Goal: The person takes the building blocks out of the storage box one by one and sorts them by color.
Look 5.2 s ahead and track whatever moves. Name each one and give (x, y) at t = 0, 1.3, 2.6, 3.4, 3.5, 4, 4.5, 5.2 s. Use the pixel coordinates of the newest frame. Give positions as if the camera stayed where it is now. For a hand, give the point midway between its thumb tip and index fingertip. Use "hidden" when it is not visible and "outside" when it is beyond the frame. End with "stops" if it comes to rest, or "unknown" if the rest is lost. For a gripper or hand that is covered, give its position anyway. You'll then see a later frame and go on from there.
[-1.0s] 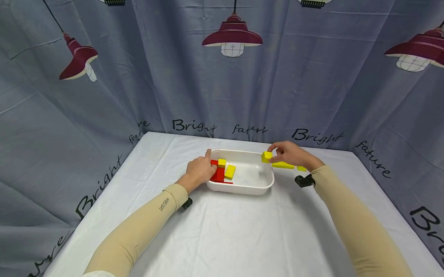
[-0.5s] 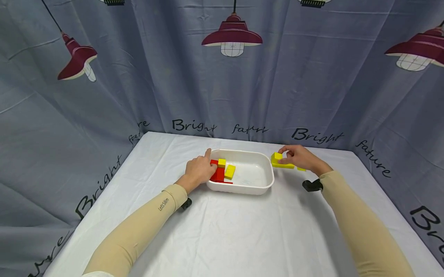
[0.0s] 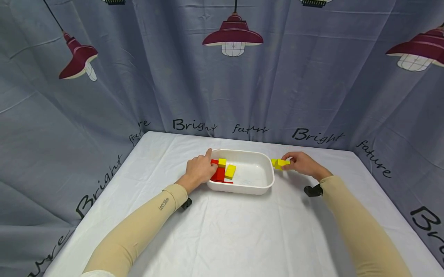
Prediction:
right hand: (287, 165) (284, 166) (283, 160) (273, 156) (271, 156) (259, 157) (250, 158) (243, 161)

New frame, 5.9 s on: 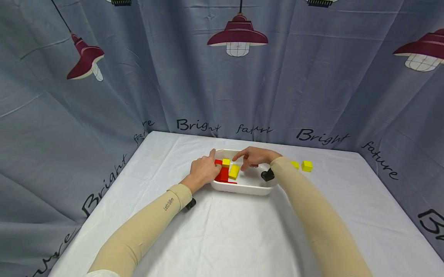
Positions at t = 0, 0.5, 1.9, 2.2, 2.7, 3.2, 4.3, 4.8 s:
yellow rectangular block: (234, 172) (234, 172) (235, 174) (236, 175) (237, 171) (245, 165) (268, 161) (278, 161)
right hand: (242, 166) (241, 168) (244, 174) (244, 173) (247, 169) (255, 165) (278, 162) (289, 162)

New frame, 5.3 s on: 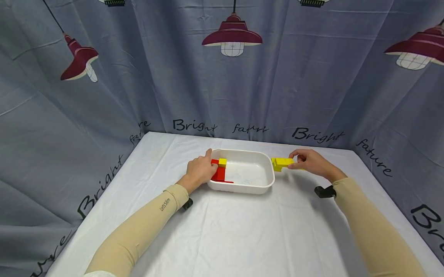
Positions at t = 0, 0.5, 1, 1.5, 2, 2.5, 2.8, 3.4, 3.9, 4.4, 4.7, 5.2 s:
yellow rectangular block: (285, 162) (293, 165) (294, 171) stops
right hand: (294, 163) (301, 167) (304, 171) (303, 173) (301, 171) (300, 171) (300, 171) (296, 164) (284, 158) (267, 155) (258, 156) (245, 157)

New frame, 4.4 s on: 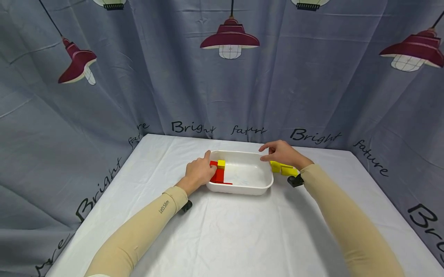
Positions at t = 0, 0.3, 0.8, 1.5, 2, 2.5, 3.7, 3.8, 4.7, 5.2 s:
yellow cube block: (221, 164) (221, 164) (221, 164) (221, 164) (221, 164) (222, 165) (240, 159) (242, 159) (275, 157) (292, 161)
right hand: (266, 156) (257, 157) (243, 158) (232, 162) (229, 165) (229, 167) (247, 160) (249, 160) (283, 157) (301, 161)

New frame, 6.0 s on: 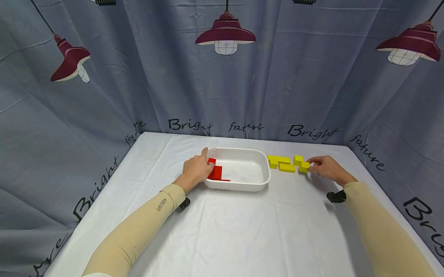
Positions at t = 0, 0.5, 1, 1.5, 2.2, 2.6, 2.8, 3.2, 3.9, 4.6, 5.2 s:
right hand: (313, 166) (313, 168) (311, 166) (312, 163) (294, 155) (283, 153) (277, 152) (266, 155) (246, 157) (232, 165) (228, 170)

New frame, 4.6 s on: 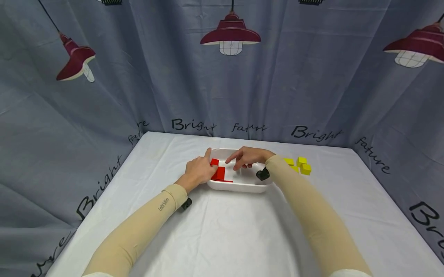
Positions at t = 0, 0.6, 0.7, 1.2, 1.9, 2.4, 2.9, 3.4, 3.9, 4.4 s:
red rectangular block: (221, 174) (221, 174) (221, 174) (225, 173) (226, 174) (226, 173) (230, 168) (234, 166) (240, 167) (249, 169)
right hand: (235, 166) (231, 171) (232, 171) (236, 169) (235, 171) (236, 172) (241, 168) (246, 166) (252, 167) (262, 170)

